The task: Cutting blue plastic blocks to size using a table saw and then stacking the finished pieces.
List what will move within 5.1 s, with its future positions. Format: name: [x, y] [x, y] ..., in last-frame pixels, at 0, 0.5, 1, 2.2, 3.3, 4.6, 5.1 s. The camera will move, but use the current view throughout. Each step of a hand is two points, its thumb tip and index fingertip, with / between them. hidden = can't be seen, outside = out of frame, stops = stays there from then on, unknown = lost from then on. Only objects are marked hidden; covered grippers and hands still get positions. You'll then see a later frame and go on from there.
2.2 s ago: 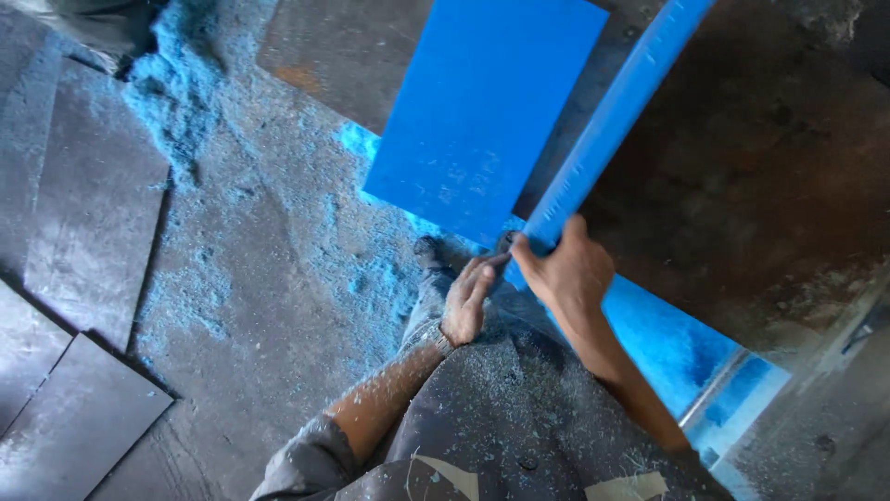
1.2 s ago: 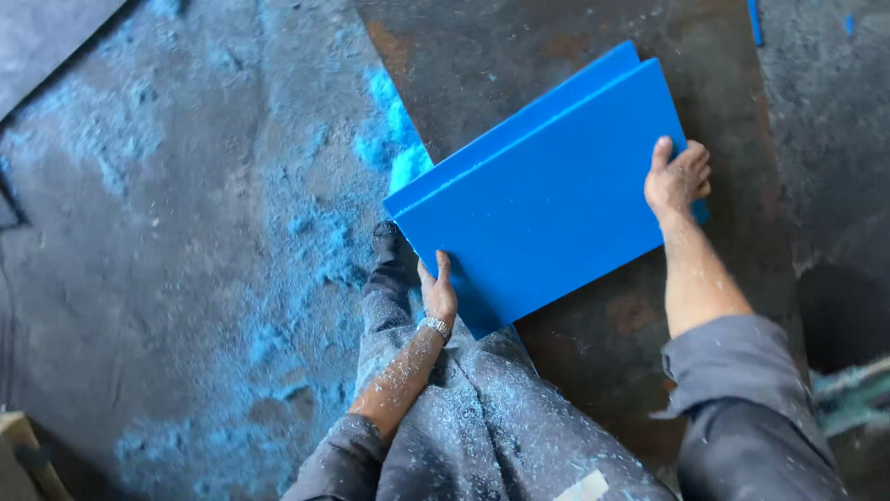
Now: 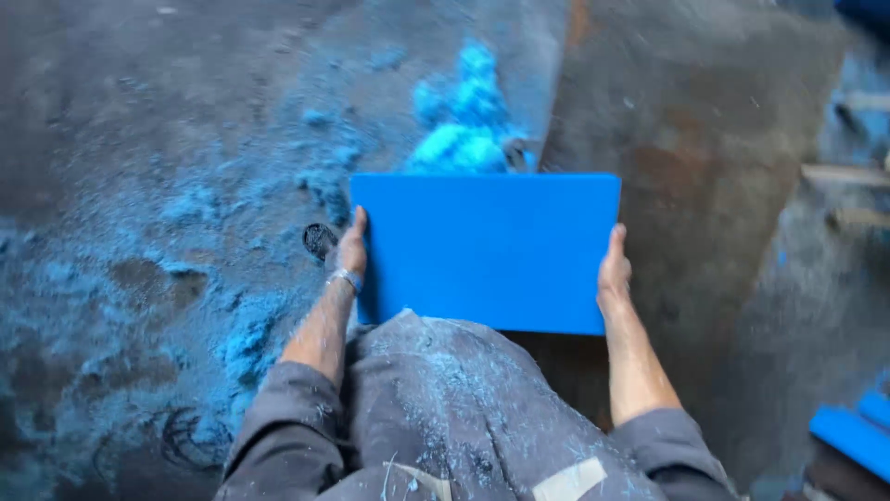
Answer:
blue plastic block: [484, 252] [240, 249] outside outside outside outside outside
blue plastic block: [484, 178] [142, 187] hidden hidden hidden hidden hidden
left hand: [355, 204]/[365, 214] [95, 279]/[141, 264] outside outside outside outside outside
right hand: [618, 220]/[589, 229] [396, 150]/[393, 125] unknown

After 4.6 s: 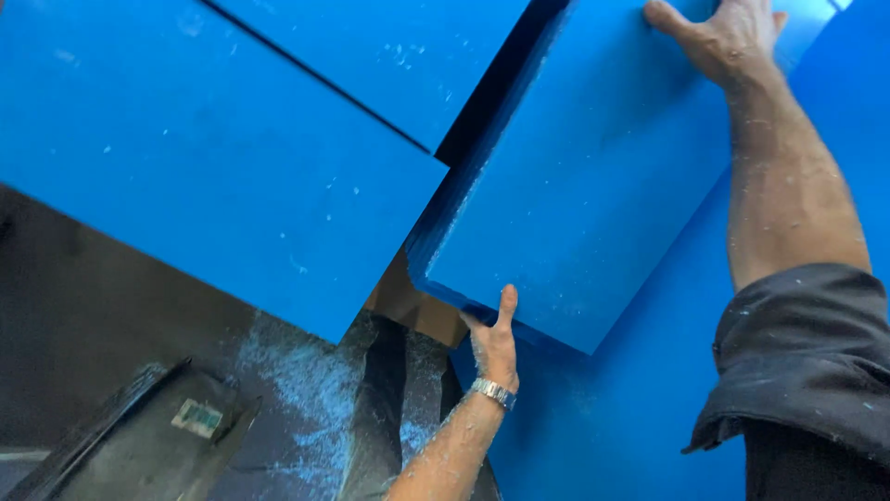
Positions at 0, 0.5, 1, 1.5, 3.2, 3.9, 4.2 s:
blue plastic block: [591, 167] [577, 181] [570, 174] [570, 174] hidden hidden hidden
left hand: [510, 296]/[458, 301] [491, 311]/[484, 298] [406, 338]/[387, 325] [357, 474]/[335, 462] unknown
right hand: [645, 26]/outside [604, 79]/[675, 36] [426, 415]/[454, 392] outside outside outside outside

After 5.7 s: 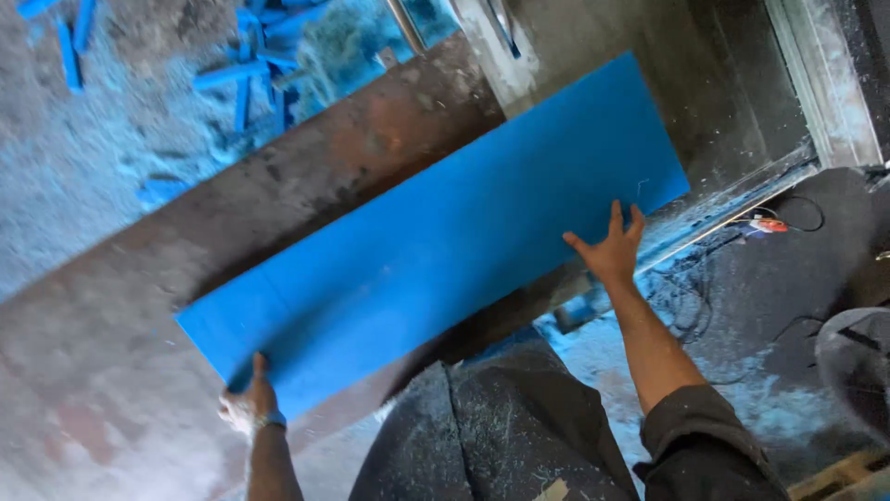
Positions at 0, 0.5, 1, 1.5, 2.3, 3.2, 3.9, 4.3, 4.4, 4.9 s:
blue plastic board: [442, 239] [521, 166] [545, 145] [542, 140] [553, 123] [571, 141] [562, 147] [563, 158] [562, 160] [571, 144]
left hand: [262, 357]/[224, 390] [335, 302]/[293, 333] [358, 286]/[308, 305] [366, 275]/[316, 294] [379, 253]/[326, 278] [394, 271]/[342, 299] [392, 272]/[339, 298] [466, 280]/[414, 243] [496, 287]/[450, 237] [507, 271]/[452, 234]
right hand: [564, 238]/[616, 201] [638, 163]/[694, 120] [661, 148]/[720, 99] [669, 137]/[734, 82] [681, 120]/[745, 65] [634, 96]/[637, 15] [651, 179]/[668, 91] [659, 188]/[663, 110] [660, 187]/[664, 113] [658, 182]/[670, 128]

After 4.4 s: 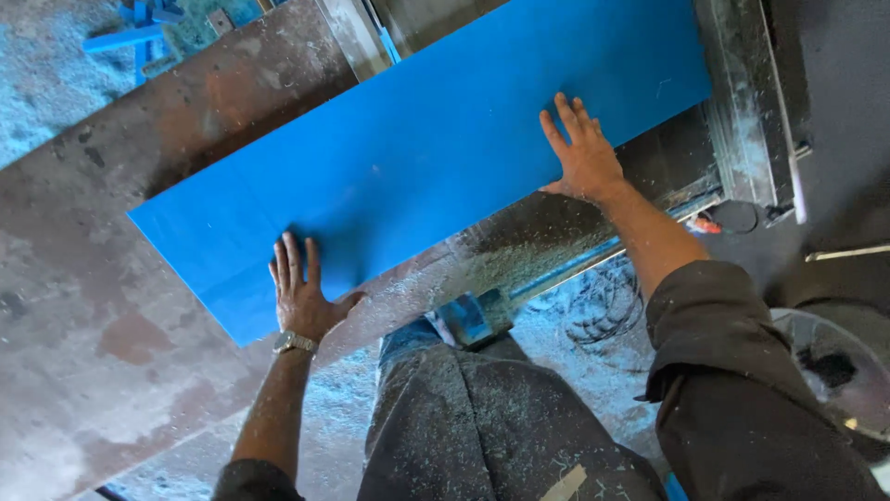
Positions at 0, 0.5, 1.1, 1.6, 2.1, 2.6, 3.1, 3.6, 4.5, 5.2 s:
blue plastic board: [438, 156] [448, 140] [442, 143] [438, 141] [436, 142] [439, 139] [439, 139] [435, 135] [436, 142] [447, 127]
left hand: [357, 293]/[299, 239] [372, 275]/[304, 235] [371, 278]/[302, 234] [371, 279]/[303, 234] [371, 278]/[304, 233] [371, 274]/[303, 233] [371, 272]/[303, 230] [373, 272]/[302, 226] [375, 275]/[303, 228] [367, 256]/[294, 200]
right hand: [542, 192]/[543, 111] [541, 186]/[550, 128] [542, 186]/[550, 127] [540, 186]/[549, 128] [543, 185]/[551, 126] [542, 184]/[551, 125] [543, 181]/[552, 122] [542, 181]/[550, 116] [546, 177]/[552, 116] [556, 158]/[569, 96]

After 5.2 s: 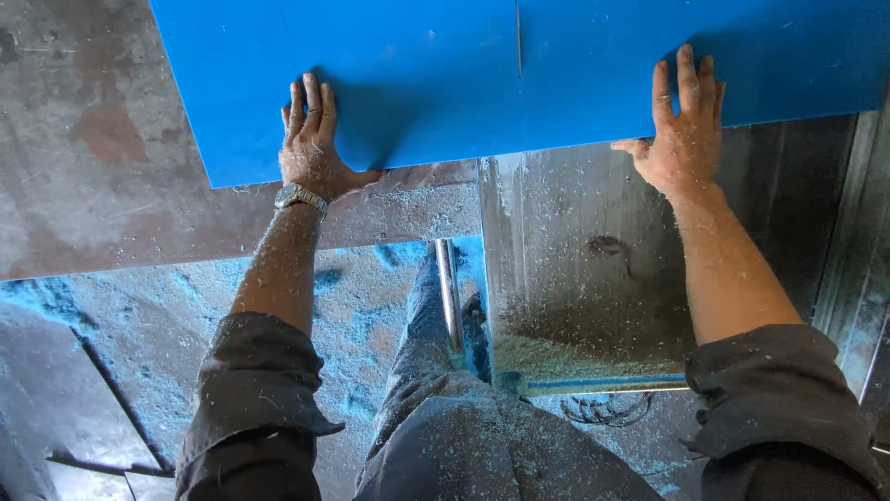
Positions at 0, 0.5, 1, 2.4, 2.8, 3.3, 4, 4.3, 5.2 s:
blue plastic board: [515, 58] [507, 67] [502, 56] [297, 50] [307, 177] [399, 301] [580, 332] [604, 322] [657, 222]
left hand: [380, 178]/[323, 82] [378, 173]/[321, 83] [375, 156]/[316, 62] outside [231, 200]/[196, 194] [333, 344]/[353, 337] [541, 392]/[560, 377] [469, 370]/[474, 359] [525, 312]/[529, 305]
right hand: [623, 142]/[665, 68] [606, 136]/[649, 60] [606, 111]/[646, 36] [498, 325]/[506, 298] [374, 252]/[370, 259] [478, 308]/[491, 331] [681, 438]/[669, 411] [731, 390]/[710, 368] [795, 289]/[759, 279]

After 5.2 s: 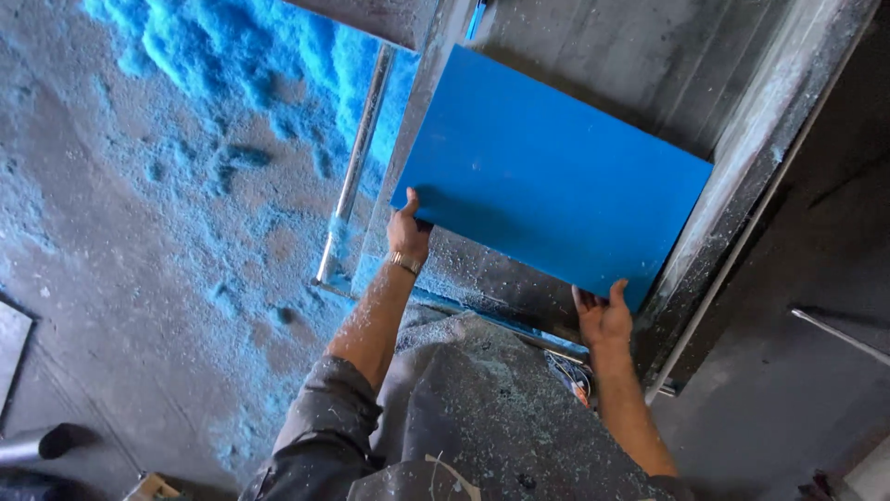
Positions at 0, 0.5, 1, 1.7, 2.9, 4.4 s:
blue plastic board: [549, 174] [559, 159] [559, 152] [562, 152] [572, 145] [581, 117]
left hand: [406, 192]/[414, 195] [415, 191]/[402, 205] [438, 159]/[411, 149] [495, 234]/[514, 169] [510, 225]/[537, 155] [530, 180]/[559, 121]
right hand: [623, 284]/[605, 274] [596, 280]/[583, 300] [584, 252]/[563, 262] [516, 234]/[552, 181] [515, 225]/[555, 168] [524, 205]/[571, 134]

